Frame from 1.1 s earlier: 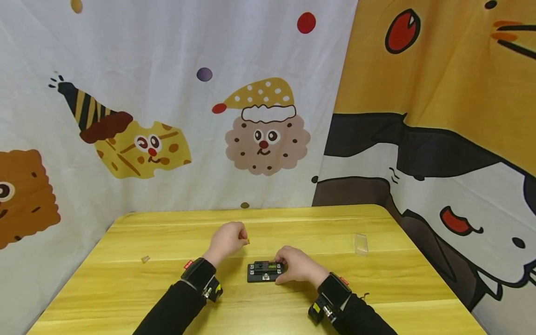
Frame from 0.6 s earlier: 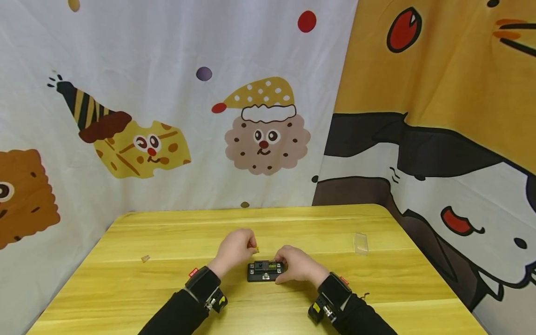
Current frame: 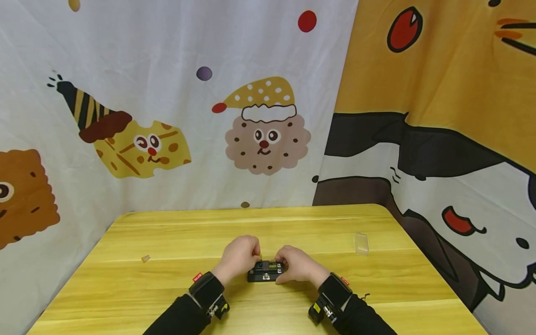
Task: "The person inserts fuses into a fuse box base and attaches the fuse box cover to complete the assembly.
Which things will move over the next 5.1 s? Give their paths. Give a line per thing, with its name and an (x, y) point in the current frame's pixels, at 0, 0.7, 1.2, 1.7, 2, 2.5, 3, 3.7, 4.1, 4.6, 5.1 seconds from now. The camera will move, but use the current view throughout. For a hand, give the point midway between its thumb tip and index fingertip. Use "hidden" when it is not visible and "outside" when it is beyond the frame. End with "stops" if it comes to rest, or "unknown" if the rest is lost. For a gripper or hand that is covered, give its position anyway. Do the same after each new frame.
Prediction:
left hand: (261, 259) (261, 262) (260, 263) (259, 262) (260, 263) (260, 263) (250, 262) (192, 253) (165, 250) (140, 252) (137, 260)

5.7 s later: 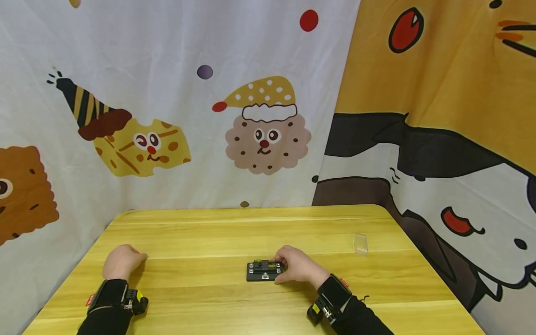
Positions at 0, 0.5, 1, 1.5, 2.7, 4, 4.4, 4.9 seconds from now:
small amber blade fuse: (146, 256) (146, 256) (146, 256) (148, 253) (201, 241) (252, 258) (257, 262) (260, 264)
left hand: (142, 260) (143, 260) (143, 259) (145, 256) (199, 242) (252, 260) (257, 263) (260, 264)

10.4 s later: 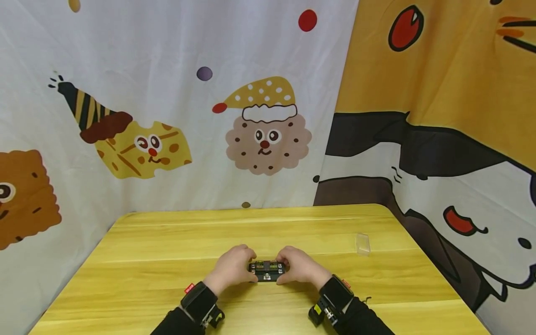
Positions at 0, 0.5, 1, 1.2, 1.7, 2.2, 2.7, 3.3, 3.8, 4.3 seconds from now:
clear plastic fuse box cover: (363, 243) (363, 243) (363, 243) (363, 243) (363, 243) (363, 242) (363, 241) (361, 241) (340, 237) (314, 238)
right hand: (279, 276) (279, 275) (279, 274) (287, 268) (315, 251) (351, 240) (368, 243) (367, 249) (348, 242) (320, 242)

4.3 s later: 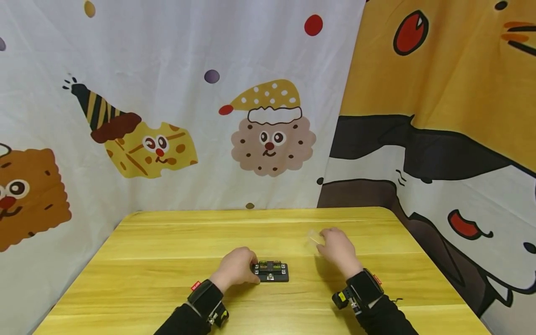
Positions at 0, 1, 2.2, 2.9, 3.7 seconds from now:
clear plastic fuse box cover: (317, 239) (277, 252) (268, 263) stops
right hand: (323, 243) (282, 254) (275, 265) stops

